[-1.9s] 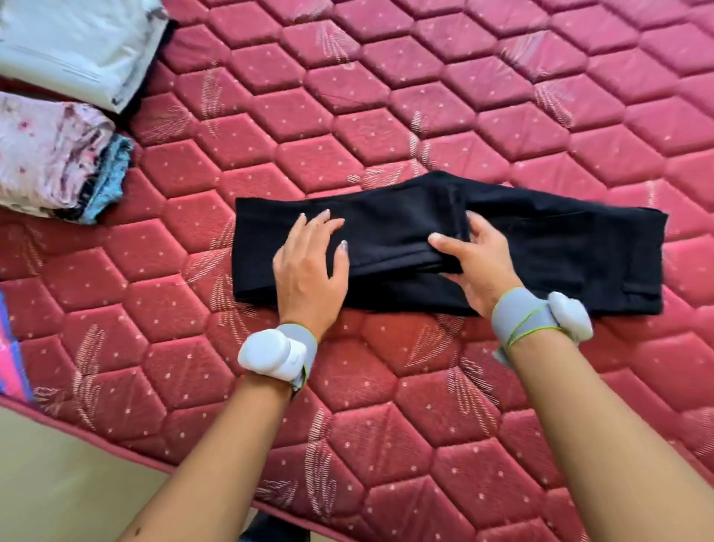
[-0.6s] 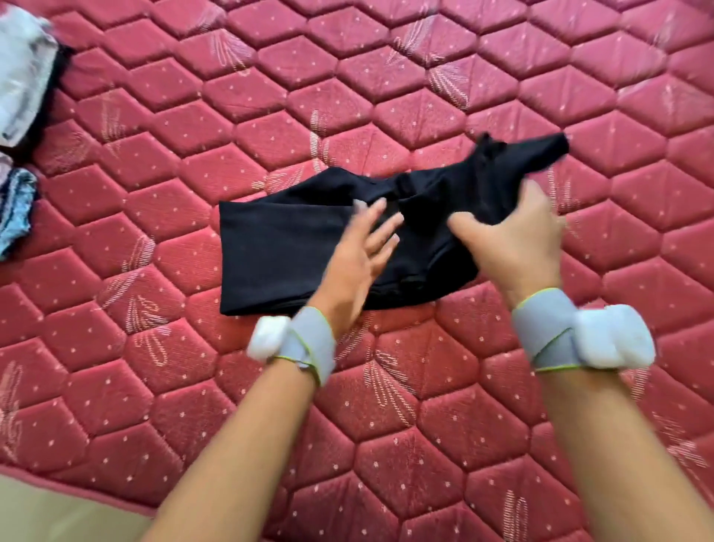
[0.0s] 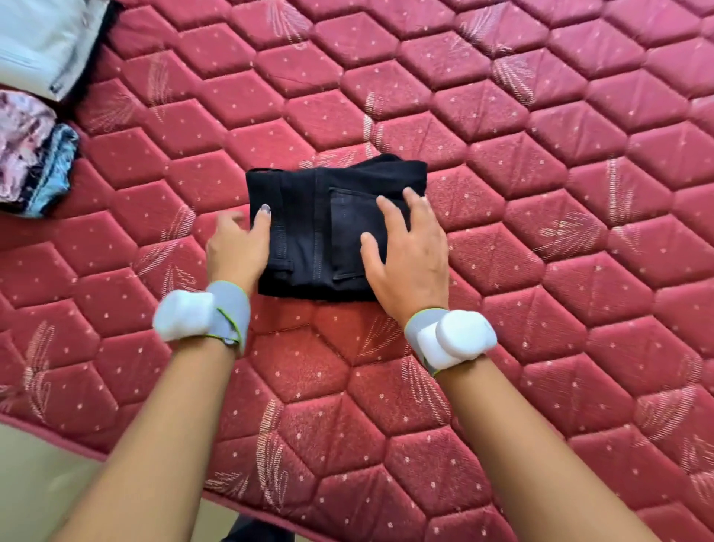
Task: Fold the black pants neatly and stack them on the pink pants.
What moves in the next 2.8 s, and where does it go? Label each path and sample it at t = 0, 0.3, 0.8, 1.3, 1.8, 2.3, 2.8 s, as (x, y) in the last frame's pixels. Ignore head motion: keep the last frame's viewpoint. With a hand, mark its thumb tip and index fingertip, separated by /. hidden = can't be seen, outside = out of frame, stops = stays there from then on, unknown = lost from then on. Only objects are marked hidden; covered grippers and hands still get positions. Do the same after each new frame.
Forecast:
black pants: (337, 229) (341, 225) (342, 227) (315, 233) outside outside outside
left hand: (274, 203)/(259, 218) (337, 213)/(312, 178) (308, 202)/(271, 197) (258, 173)/(254, 204) outside outside outside
right hand: (369, 237)/(384, 202) (351, 226)/(366, 183) (356, 236)/(373, 196) (345, 189)/(358, 202) outside/(11, 93) outside/(37, 98) outside

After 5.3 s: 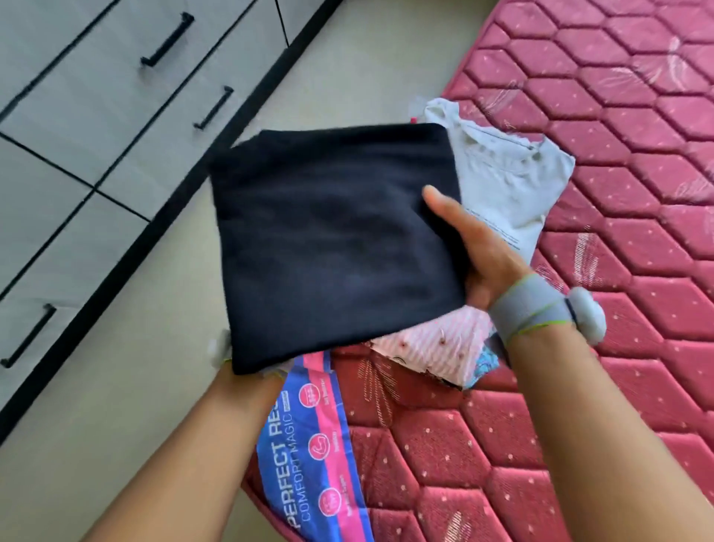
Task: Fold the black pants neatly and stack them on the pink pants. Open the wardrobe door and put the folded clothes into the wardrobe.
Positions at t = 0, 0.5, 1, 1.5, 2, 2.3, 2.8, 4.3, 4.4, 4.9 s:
black pants: hidden (413, 290) (407, 284) (403, 291) (409, 288) (368, 282) (368, 282) hidden hidden hidden

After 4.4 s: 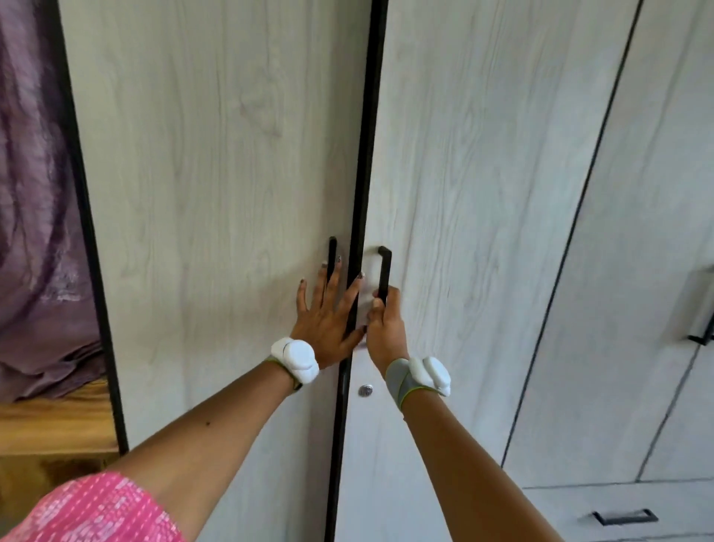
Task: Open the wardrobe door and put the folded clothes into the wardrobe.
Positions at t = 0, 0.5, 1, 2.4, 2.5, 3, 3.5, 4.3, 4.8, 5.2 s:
light wood wardrobe door with keyhole: (469, 257) (543, 309) (669, 371) outside stops
plain light wood wardrobe door: (218, 235) (218, 235) (218, 235) (230, 263) (232, 270) (197, 313) (38, 348) outside stops
left hand: (362, 316)/(354, 271) (506, 446)/(561, 436) outside (333, 304)/(338, 315) (333, 310)/(335, 321) (274, 398)/(241, 420) outside outside outside unknown
right hand: (378, 300)/(372, 292) (512, 407)/(596, 370) outside (329, 318)/(336, 311) (333, 323)/(335, 318) (235, 428)/(267, 409) outside outside outside unknown

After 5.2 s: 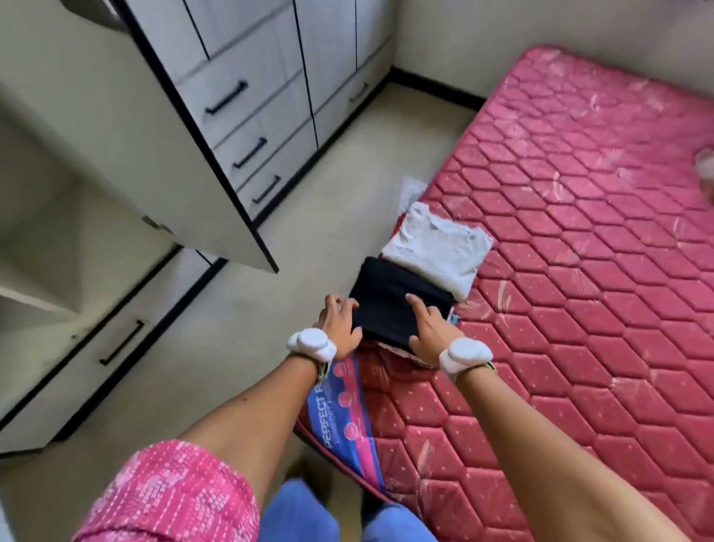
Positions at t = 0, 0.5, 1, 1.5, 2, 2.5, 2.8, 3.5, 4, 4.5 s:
black pants: (396, 300) (396, 300) (400, 303) (411, 323) (405, 323) (377, 318) (293, 300) outside outside outside
stack of pink and patterned pants: (402, 353) (402, 353) (451, 299) (418, 357) (413, 366) (399, 368) (326, 354) outside outside outside
left hand: (358, 328)/(350, 303) (393, 283)/(362, 278) (391, 273)/(370, 285) (368, 297)/(346, 312) (404, 365)/(372, 366) (303, 282)/(340, 311) (243, 277)/(269, 297) outside outside outside
right hand: (411, 336)/(407, 291) (428, 309)/(463, 325) (423, 304)/(417, 315) (435, 331)/(422, 335) (434, 332)/(419, 336) (416, 316)/(407, 330) (334, 280)/(331, 295) outside outside outside

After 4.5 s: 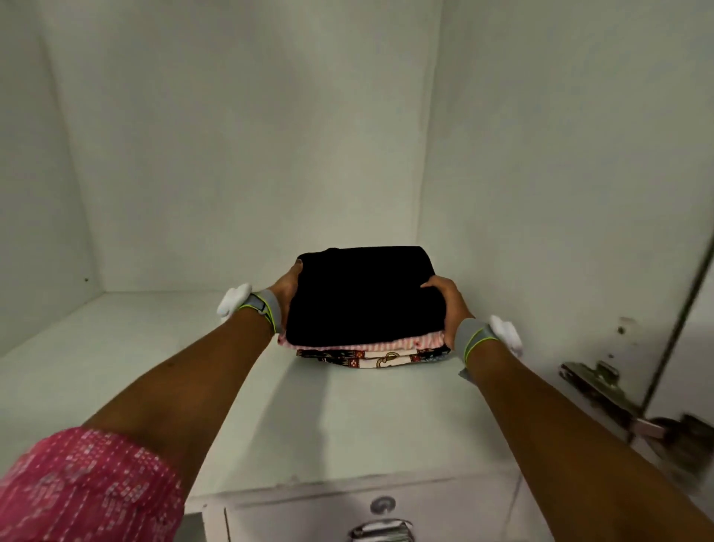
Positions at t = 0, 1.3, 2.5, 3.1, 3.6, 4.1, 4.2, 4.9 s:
black pants: (365, 295) (375, 274) (381, 274) stops
stack of pink and patterned pants: (368, 352) (378, 316) (388, 317) stops
left hand: (303, 256)/(328, 290) (381, 267)/(366, 257) (364, 329)/(364, 314) outside unknown
right hand: (421, 284)/(419, 288) (386, 266)/(384, 265) (402, 331)/(410, 322) outside unknown

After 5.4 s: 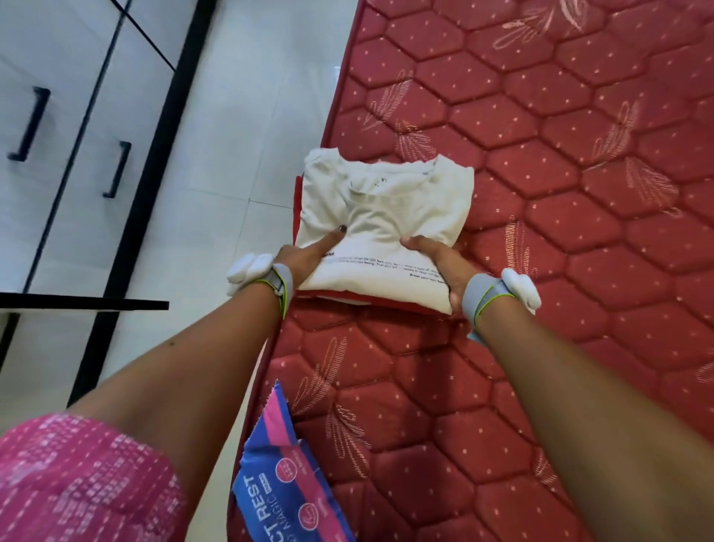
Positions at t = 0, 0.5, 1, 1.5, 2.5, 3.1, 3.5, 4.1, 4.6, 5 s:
stack of folded shirts with white T-shirt on top: (382, 229) (368, 343) outside hidden hidden hidden hidden hidden hidden hidden
left hand: (343, 227)/(307, 251) (320, 349)/(329, 359) outside unknown
right hand: (396, 244)/(402, 246) (406, 357)/(397, 368) outside unknown

